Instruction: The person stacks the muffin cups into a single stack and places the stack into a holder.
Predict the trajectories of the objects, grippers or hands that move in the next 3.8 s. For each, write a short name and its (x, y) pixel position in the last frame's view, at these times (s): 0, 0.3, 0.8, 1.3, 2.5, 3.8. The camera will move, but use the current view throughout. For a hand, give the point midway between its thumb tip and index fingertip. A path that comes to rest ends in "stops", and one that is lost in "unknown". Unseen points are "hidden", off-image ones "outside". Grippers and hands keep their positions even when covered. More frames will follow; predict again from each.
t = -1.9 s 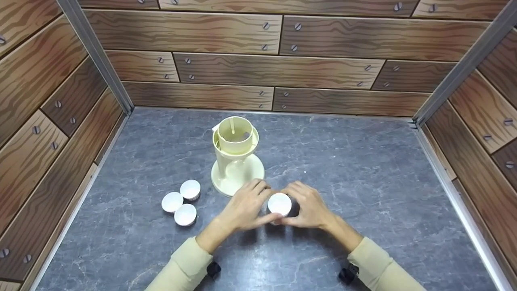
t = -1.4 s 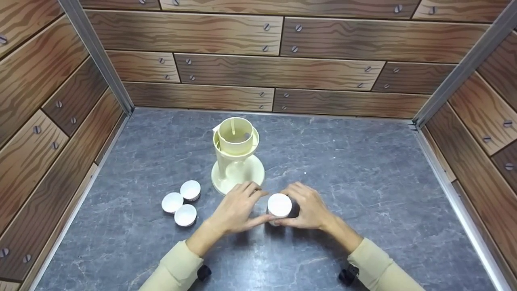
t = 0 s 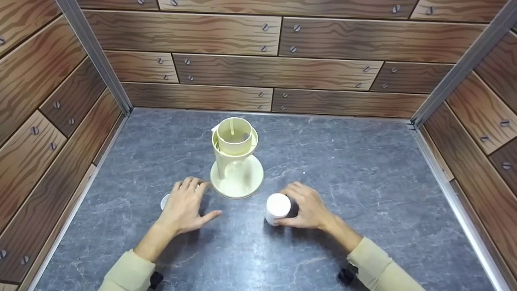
white paper muffin cup: (192, 191) (192, 191) (192, 191) (191, 191) (191, 190) (214, 197)
left hand: (224, 200) (217, 196) (208, 192) (203, 192) (200, 192) (223, 199)

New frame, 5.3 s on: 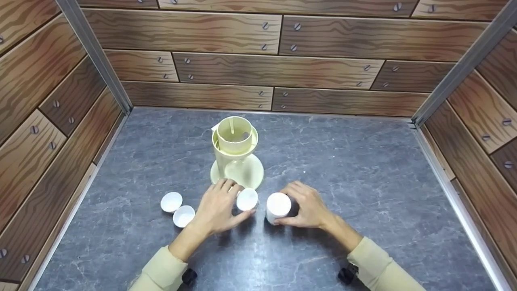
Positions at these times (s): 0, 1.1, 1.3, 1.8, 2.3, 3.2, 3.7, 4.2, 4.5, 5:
white paper muffin cup: (247, 200) (258, 197) (262, 197) (271, 199) (276, 201) stops
left hand: (257, 202) (267, 200) (271, 200) (280, 201) (285, 204) stops

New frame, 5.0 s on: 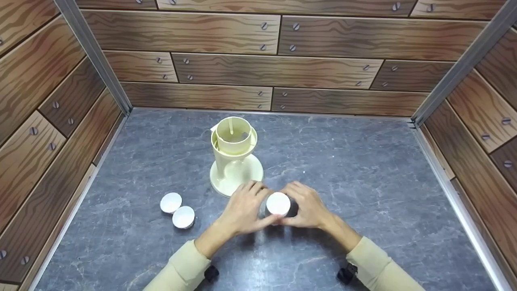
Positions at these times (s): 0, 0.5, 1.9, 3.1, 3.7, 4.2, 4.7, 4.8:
white paper muffin cup: (183, 217) (183, 217) (183, 217) (183, 217) (185, 217) (187, 219) (197, 220) (200, 220)
left hand: (285, 206) (278, 206) (231, 211) (198, 217) (196, 218) (198, 219) (209, 222) (211, 222)

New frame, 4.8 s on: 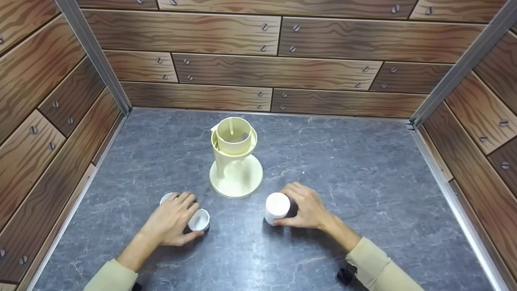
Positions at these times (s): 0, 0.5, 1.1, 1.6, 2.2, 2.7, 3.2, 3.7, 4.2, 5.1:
white paper muffin cup: (200, 220) (209, 219) (222, 218) (233, 214) (246, 211) (255, 207) (262, 204) (269, 202) (272, 201) (276, 202)
left hand: (211, 222) (221, 220) (232, 220) (241, 217) (255, 213) (262, 209) (270, 207) (276, 204) (280, 204) (284, 204)

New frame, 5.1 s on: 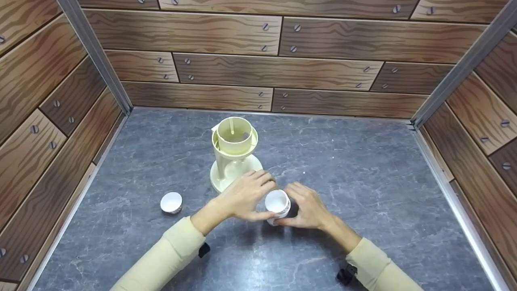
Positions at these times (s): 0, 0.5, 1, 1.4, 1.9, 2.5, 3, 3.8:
left hand: (285, 204) (285, 204) (286, 206) (287, 206) (286, 206) (283, 205) (271, 205) (238, 205)

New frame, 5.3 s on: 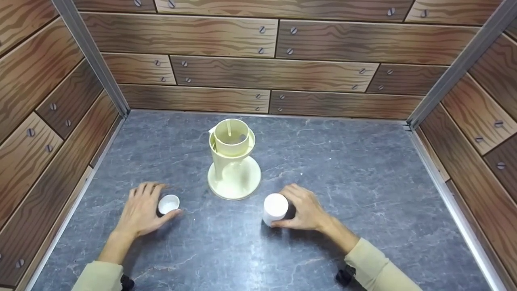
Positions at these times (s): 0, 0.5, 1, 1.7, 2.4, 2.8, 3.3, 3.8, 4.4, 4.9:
white paper muffin cup: (169, 205) (168, 204) (168, 204) (178, 203) (199, 201) (208, 201) (219, 201) (232, 202) (244, 198) (249, 196)
left hand: (185, 200) (183, 204) (182, 206) (192, 205) (211, 204) (220, 203) (232, 202) (244, 203) (255, 201) (260, 198)

